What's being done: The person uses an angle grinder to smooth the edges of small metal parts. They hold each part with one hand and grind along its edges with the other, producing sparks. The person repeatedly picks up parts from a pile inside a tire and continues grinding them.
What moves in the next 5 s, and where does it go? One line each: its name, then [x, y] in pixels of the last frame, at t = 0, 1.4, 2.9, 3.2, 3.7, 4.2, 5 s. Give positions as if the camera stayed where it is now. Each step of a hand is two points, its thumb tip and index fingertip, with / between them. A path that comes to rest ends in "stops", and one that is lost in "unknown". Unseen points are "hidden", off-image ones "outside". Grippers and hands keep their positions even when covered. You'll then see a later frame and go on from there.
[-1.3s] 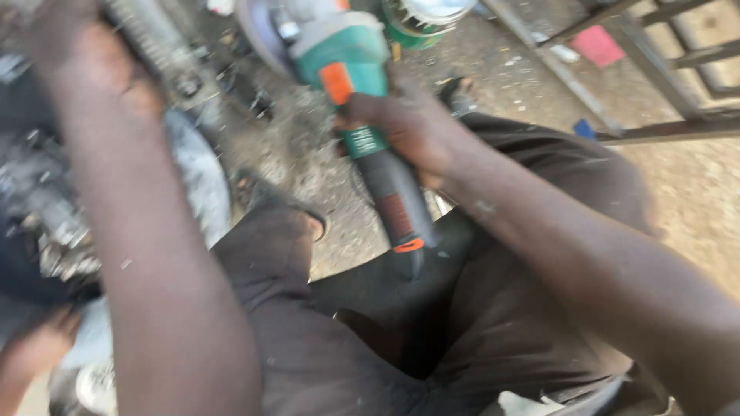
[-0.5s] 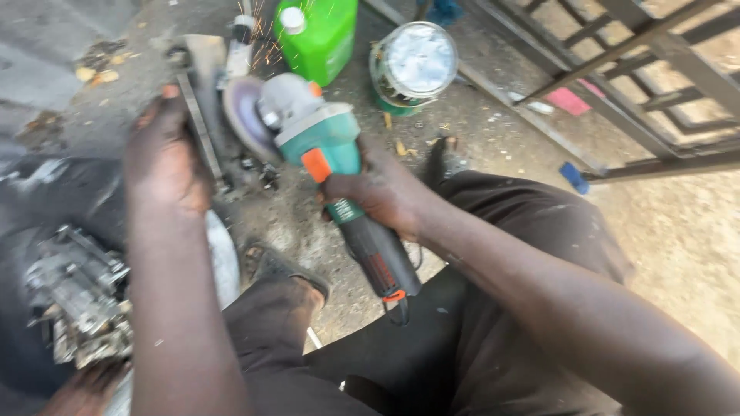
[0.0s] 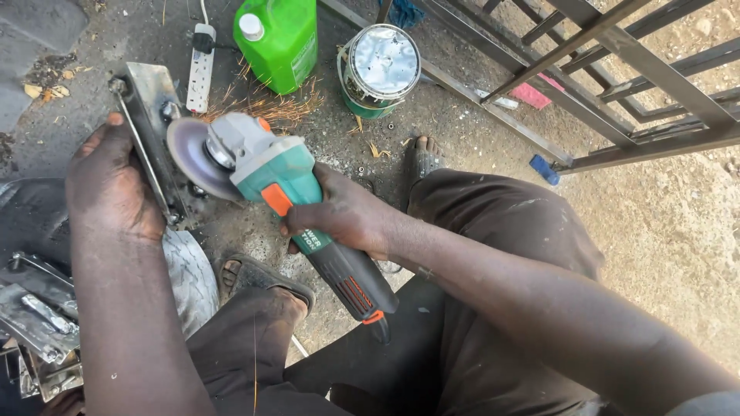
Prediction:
teal angle grinder: [291, 196] [297, 200] [308, 145] [302, 144] [301, 145] [304, 128] [306, 129]
welded metal bracket with rods: [154, 141] [163, 153] [213, 178] [208, 179] [216, 191] [229, 186] [211, 180]
left hand: [129, 116]/[129, 112] [123, 122]/[142, 133] [189, 144]/[205, 151] [192, 144]/[206, 151] [205, 151]/[213, 153] [213, 150]/[225, 154] [193, 138]/[206, 146]
right hand: [284, 226]/[280, 189] [287, 234]/[283, 191] [299, 180]/[316, 128] [298, 182]/[314, 129] [301, 181]/[314, 129] [301, 173]/[311, 113] [299, 167]/[314, 110]

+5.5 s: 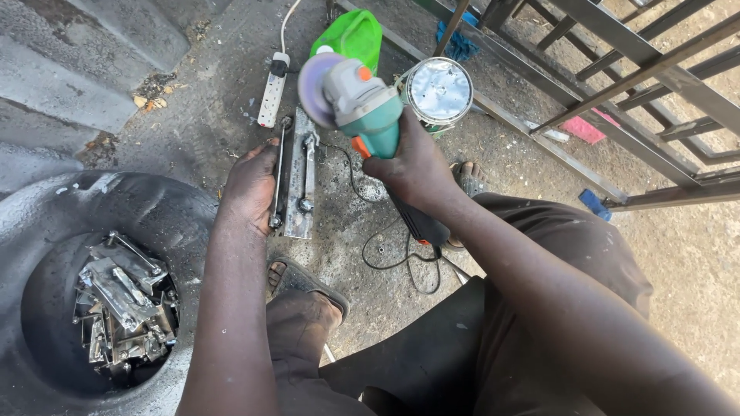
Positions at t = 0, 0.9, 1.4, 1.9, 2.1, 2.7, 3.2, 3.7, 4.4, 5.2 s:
teal angle grinder: [377, 132] [356, 216] [359, 219] [357, 216] [356, 216] [355, 203] [357, 233] [360, 191] stops
welded metal bracket with rods: [295, 173] [211, 140] [213, 141] [199, 142] [197, 142] [199, 146] [207, 143] [183, 155] [236, 157] [234, 156]
left hand: [280, 140]/[288, 149] [175, 120]/[189, 125] [168, 119]/[186, 125] [160, 122]/[174, 128] [162, 122]/[172, 128] [170, 127]/[177, 139] [169, 124]/[180, 130] [136, 120]/[167, 136] [217, 123]/[219, 138] [207, 125]/[217, 152]
right hand: [366, 166]/[383, 118] [363, 252]/[346, 202] [365, 258]/[342, 212] [370, 255]/[349, 213] [366, 255]/[347, 205] [364, 245]/[361, 198] [366, 270]/[346, 227] [362, 232]/[363, 176] [365, 225]/[375, 182] [366, 230]/[375, 183]

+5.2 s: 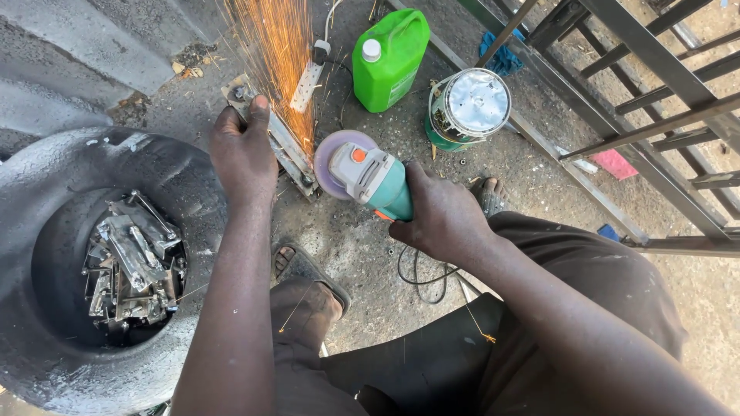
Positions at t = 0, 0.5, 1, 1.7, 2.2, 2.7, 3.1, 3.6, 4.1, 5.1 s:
teal angle grinder: [391, 192] [392, 194] [384, 209] [382, 220] [394, 205] [397, 203] [397, 203] [395, 207] [401, 186] [397, 190]
welded metal bracket with rods: [275, 134] [278, 135] [260, 126] [273, 122] [264, 126] [268, 128] [269, 128] [269, 126] [274, 132] [271, 127]
left hand: [254, 99]/[259, 127] [257, 101]/[262, 128] [232, 97]/[240, 120] [245, 99]/[253, 121] [238, 99]/[245, 122] [238, 102]/[246, 122] [249, 94]/[247, 130] stops
right hand: [392, 229]/[407, 184] [392, 230]/[408, 186] [386, 246]/[397, 202] [385, 256]/[387, 205] [397, 246]/[403, 197] [400, 243]/[406, 196] [402, 245]/[410, 194] [405, 248]/[409, 197] [406, 228]/[423, 183] [400, 235]/[417, 190]

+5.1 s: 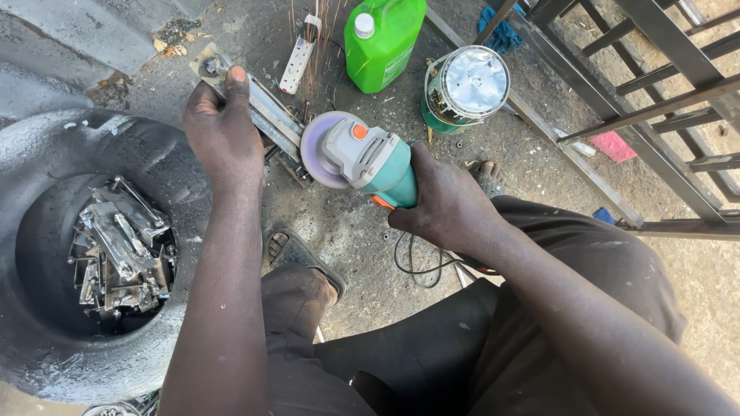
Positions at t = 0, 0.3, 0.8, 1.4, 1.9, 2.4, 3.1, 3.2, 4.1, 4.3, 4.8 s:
teal angle grinder: [391, 174] [390, 181] [391, 184] [392, 182] [421, 117] [409, 119] stops
welded metal bracket with rods: [257, 107] [263, 105] [254, 100] [242, 95] [311, 136] [336, 164] [336, 167] [333, 166] [335, 169] [333, 168] [338, 172]
left hand: [235, 69]/[232, 115] [241, 70]/[240, 111] [234, 72]/[241, 91] [220, 61]/[216, 108] [325, 125]/[315, 119] [356, 144]/[341, 128] [351, 149]/[341, 140] [352, 149]/[341, 143] [357, 146]/[345, 132] [355, 149]/[341, 143] [348, 148]/[344, 143]
right hand: [394, 221]/[412, 174] [393, 227]/[405, 174] [392, 231]/[405, 173] [394, 227]/[412, 181] [413, 163]/[439, 115] [406, 161]/[429, 117] stops

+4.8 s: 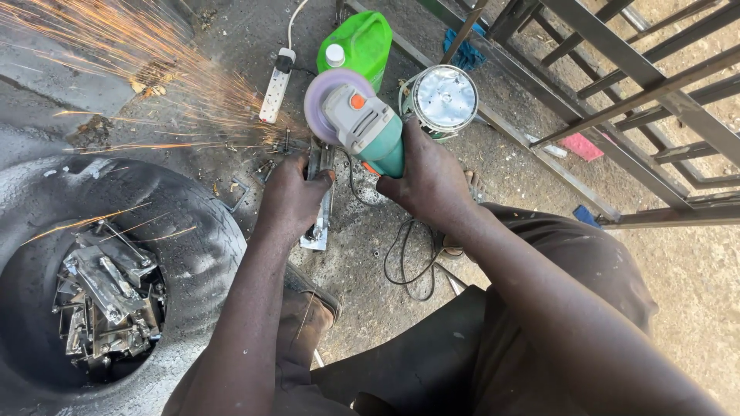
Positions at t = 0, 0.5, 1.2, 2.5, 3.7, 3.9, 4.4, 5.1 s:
teal angle grinder: [382, 142] [380, 140] [382, 139] [389, 131] [384, 136] [386, 137] [406, 120] [422, 112]
welded metal bracket with rods: [319, 195] [324, 197] [322, 196] [304, 173] [282, 165] [307, 191] [291, 189] [291, 189]
left hand: [327, 171]/[322, 167] [340, 178]/[334, 178] [331, 180]/[323, 179] [316, 168]/[302, 143] [276, 126]/[263, 146] [317, 163]/[302, 184] [297, 258]/[289, 259] [280, 154]/[283, 161]
right hand: [381, 182]/[398, 140] [380, 182]/[396, 140] [381, 185]/[399, 141] [386, 175]/[405, 126] [386, 180]/[402, 135] [388, 179]/[405, 132] [403, 165]/[424, 117] [399, 143]/[427, 105]

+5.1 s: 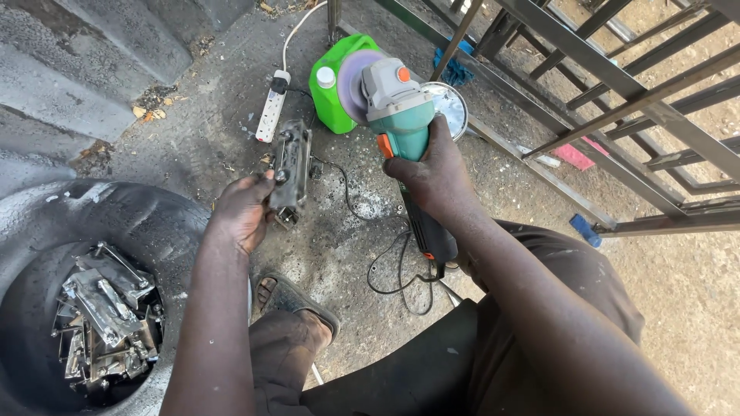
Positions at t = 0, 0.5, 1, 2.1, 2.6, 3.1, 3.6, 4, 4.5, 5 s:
teal angle grinder: [407, 133] [405, 132] [387, 140] [355, 204] [353, 212] [357, 200] [355, 213] [356, 207] stops
welded metal bracket with rods: [289, 171] [279, 150] [273, 172] [223, 160] [205, 154] [201, 150] [209, 153] [230, 154] [240, 162] [226, 157]
left hand: [273, 176]/[276, 182] [262, 172]/[266, 152] [238, 142]/[266, 154] [175, 140]/[203, 128] [157, 136]/[185, 121] [144, 134]/[176, 118] [158, 122]/[189, 113] [180, 125]/[208, 116] [196, 132]/[224, 126] [180, 134]/[211, 119]
right hand: [385, 163]/[412, 126] [385, 162]/[411, 125] [377, 177]/[399, 135] [361, 244]/[362, 195] [359, 252]/[361, 203] [360, 242]/[368, 193] [357, 250]/[370, 205] [361, 243]/[372, 196] [361, 235]/[370, 190] [357, 242]/[372, 195]

